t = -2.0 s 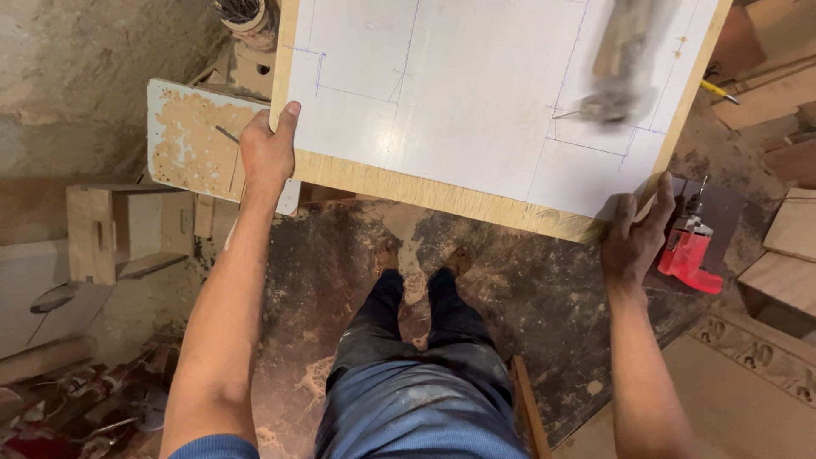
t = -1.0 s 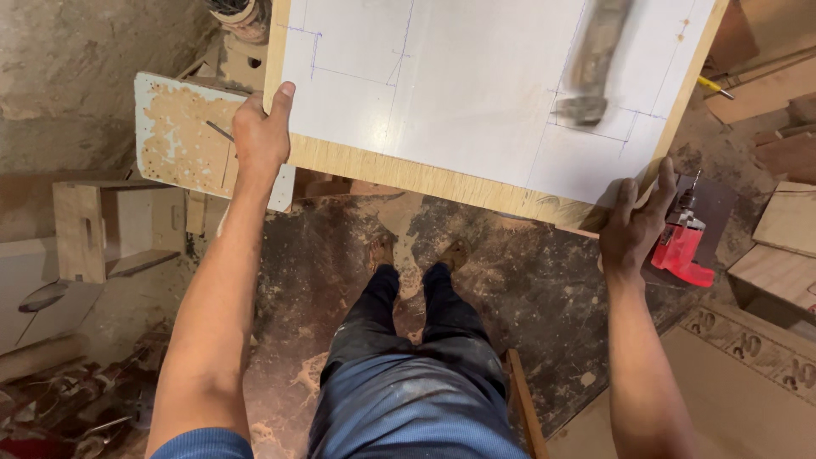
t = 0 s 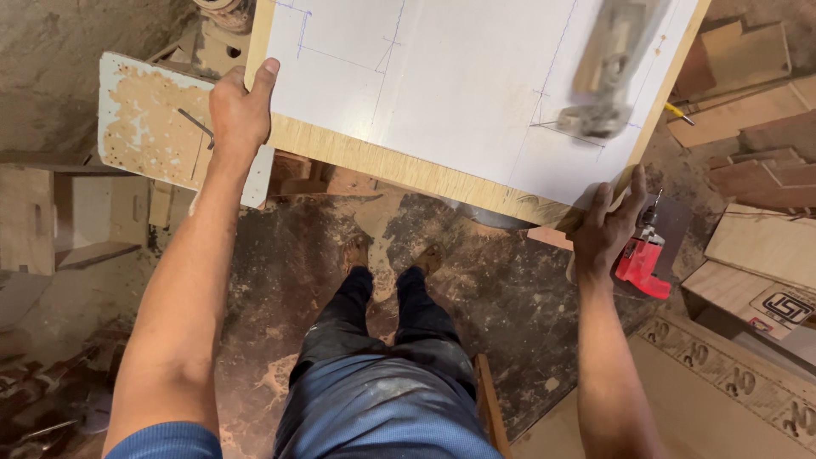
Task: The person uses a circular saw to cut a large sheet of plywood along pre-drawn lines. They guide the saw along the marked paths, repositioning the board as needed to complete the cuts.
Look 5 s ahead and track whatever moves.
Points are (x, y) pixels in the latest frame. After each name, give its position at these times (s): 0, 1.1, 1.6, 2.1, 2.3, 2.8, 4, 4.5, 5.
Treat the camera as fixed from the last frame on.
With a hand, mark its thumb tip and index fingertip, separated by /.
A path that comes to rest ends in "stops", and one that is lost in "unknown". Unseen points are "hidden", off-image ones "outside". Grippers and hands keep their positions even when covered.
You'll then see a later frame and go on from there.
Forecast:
white-faced plywood board with drawn lines: (462, 77) (456, 73) (462, 66) (466, 55) (467, 57) (468, 55) (468, 57) (469, 56) (472, 64)
left hand: (272, 62)/(265, 81) (270, 57)/(264, 77) (270, 47)/(265, 73) (269, 42)/(263, 60) (267, 41)/(262, 58) (268, 36)/(261, 46) (268, 25)/(266, 44) (270, 20)/(265, 51) (266, 15)/(269, 44)
right hand: (606, 185)/(638, 166) (608, 175)/(639, 155) (610, 172)/(641, 151) (615, 166)/(646, 143) (615, 165)/(647, 143) (621, 162)/(653, 141) (629, 156)/(663, 134) (629, 157)/(665, 137) (643, 151)/(669, 129)

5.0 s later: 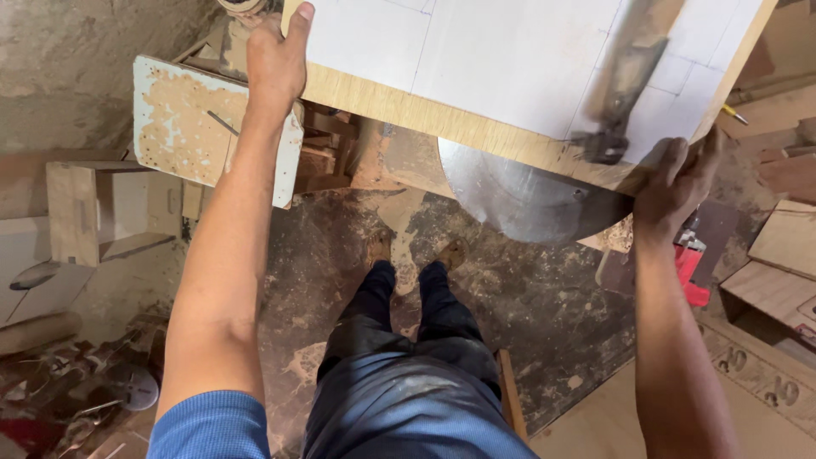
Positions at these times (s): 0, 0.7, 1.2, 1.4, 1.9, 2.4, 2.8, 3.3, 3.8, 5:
white-faced plywood board with drawn lines: (507, 54) (501, 59) (442, 65) (417, 73) (401, 95) (388, 106) (387, 103) (386, 107) (385, 106) (392, 105)
left hand: (303, 7)/(304, 36) (297, 89)/(301, 98) (346, 227)/(348, 219) (367, 269)/(373, 262) (200, 235)/(220, 221) (216, 247)/(237, 240) (215, 246)/(235, 240) (211, 238)/(230, 230) (213, 236)/(234, 227) (211, 227)/(232, 223)
right hand: (684, 142)/(713, 119) (703, 94)/(701, 86) (690, 52)/(703, 40) (680, 39)/(689, 31) (647, 43)/(652, 32) (565, 158)/(581, 131) (561, 156)/(581, 129) (557, 159)/(580, 132) (557, 166)/(586, 138) (567, 151)/(595, 123)

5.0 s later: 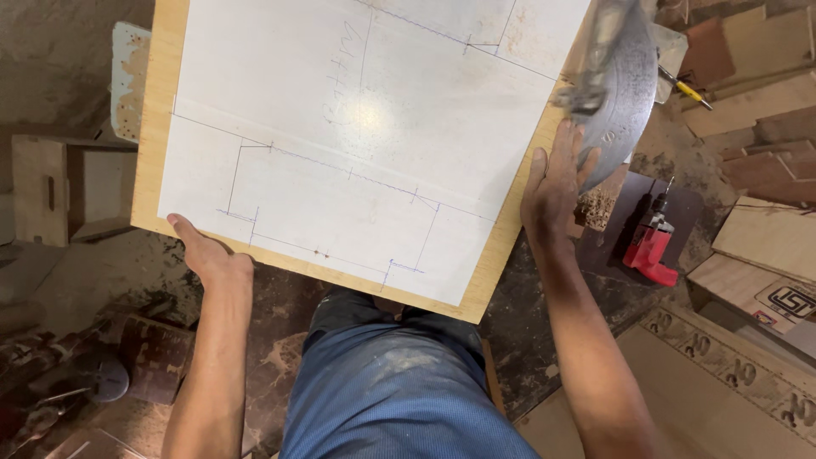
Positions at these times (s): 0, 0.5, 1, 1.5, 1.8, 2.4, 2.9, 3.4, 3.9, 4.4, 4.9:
white-faced plywood board with drawn lines: (362, 96) (363, 95) (364, 94) (366, 87) (364, 89) (365, 85) (367, 84) (367, 84) (369, 79) (362, 57) (357, 50)
left hand: (171, 219)/(197, 213) (172, 217)/(197, 212) (174, 218)/(198, 209) (176, 216)/(199, 205) (176, 214)/(199, 203) (176, 211)/(201, 203) (178, 208)/(202, 196) (178, 202)/(200, 190) (183, 197)/(203, 186) (175, 183)/(201, 172) (169, 182)/(196, 171)
right hand: (539, 149)/(569, 122) (542, 146)/(572, 118) (545, 144)/(567, 116) (547, 140)/(571, 109) (549, 134)/(569, 109) (552, 129)/(573, 99) (556, 125)/(570, 103) (558, 124)/(570, 103) (560, 123)/(575, 96) (528, 159)/(550, 129) (523, 162)/(548, 133)

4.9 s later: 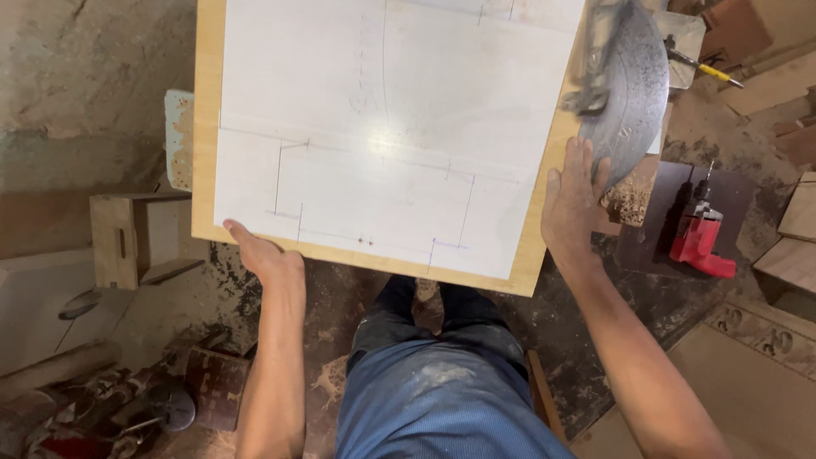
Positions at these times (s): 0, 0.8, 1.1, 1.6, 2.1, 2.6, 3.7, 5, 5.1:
white-faced plywood board with drawn lines: (384, 87) (385, 97) stops
left hand: (227, 224)/(247, 211) (230, 223)/(247, 212) (230, 220)/(246, 203) (228, 218)/(245, 205) (226, 213)/(244, 199) (228, 212)/(244, 197) (225, 207)/(242, 190) (222, 200)/(241, 187) (223, 201)/(240, 186)
right hand: (553, 170)/(575, 139) (558, 161)/(579, 132) (560, 157)/(580, 126) (563, 155)/(582, 123) (564, 154)/(581, 125) (564, 153)/(582, 124) (573, 153)/(569, 139) (569, 145)/(575, 118) (571, 142)/(574, 125)

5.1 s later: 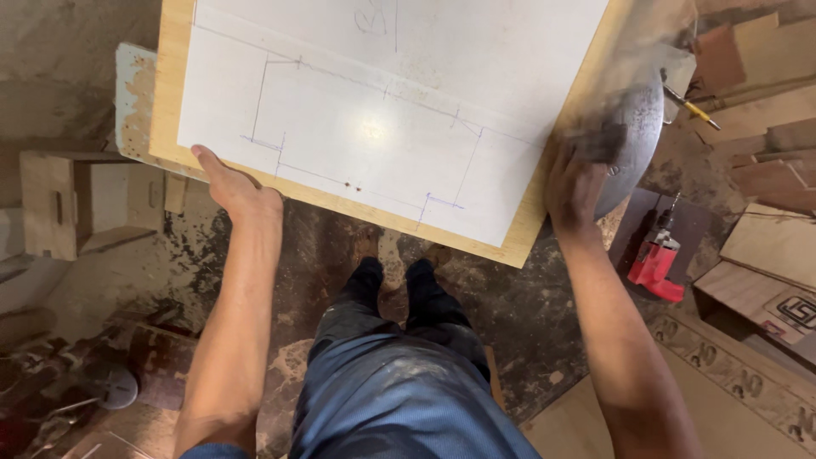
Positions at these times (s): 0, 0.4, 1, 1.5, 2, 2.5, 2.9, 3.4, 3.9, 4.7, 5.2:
white-faced plywood board with drawn lines: (388, 64) (400, 42) (399, 11) (403, 10) (378, 33) (410, 81) (423, 143) (422, 179) (431, 181) stops
left hand: (197, 149)/(217, 136) (201, 142)/(221, 127) (123, 110)/(114, 108) (184, 11)/(193, 32) (206, 117)/(209, 140) outside (160, 127)/(154, 149) (233, 248)/(241, 253) (241, 259)/(251, 264) (242, 260)/(249, 267) (240, 252)/(246, 259)
right hand: (573, 137)/(577, 121) (573, 128)/(596, 96) (572, 117)/(617, 88) (599, 93)/(608, 77) (604, 86)/(611, 64) (616, 67)/(639, 40) (626, 122)/(647, 99) (517, 331)/(551, 311) (527, 335)/(558, 318) (527, 332)/(556, 313) (523, 329)/(556, 309)

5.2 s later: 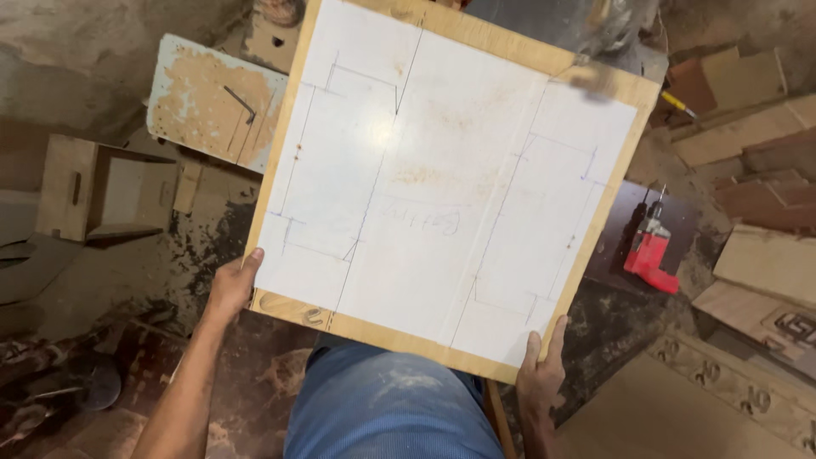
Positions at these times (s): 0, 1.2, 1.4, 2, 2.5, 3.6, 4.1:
white-faced plywood board with drawn lines: (444, 185) (442, 183) (442, 182) (444, 178) (446, 177) (451, 166) (446, 166)
left hand: (257, 250)/(259, 259) (257, 241)/(260, 252) (258, 241)/(258, 254) (260, 236)/(260, 251) (261, 234)/(261, 248) (265, 228)/(263, 241) (262, 226)/(263, 237)

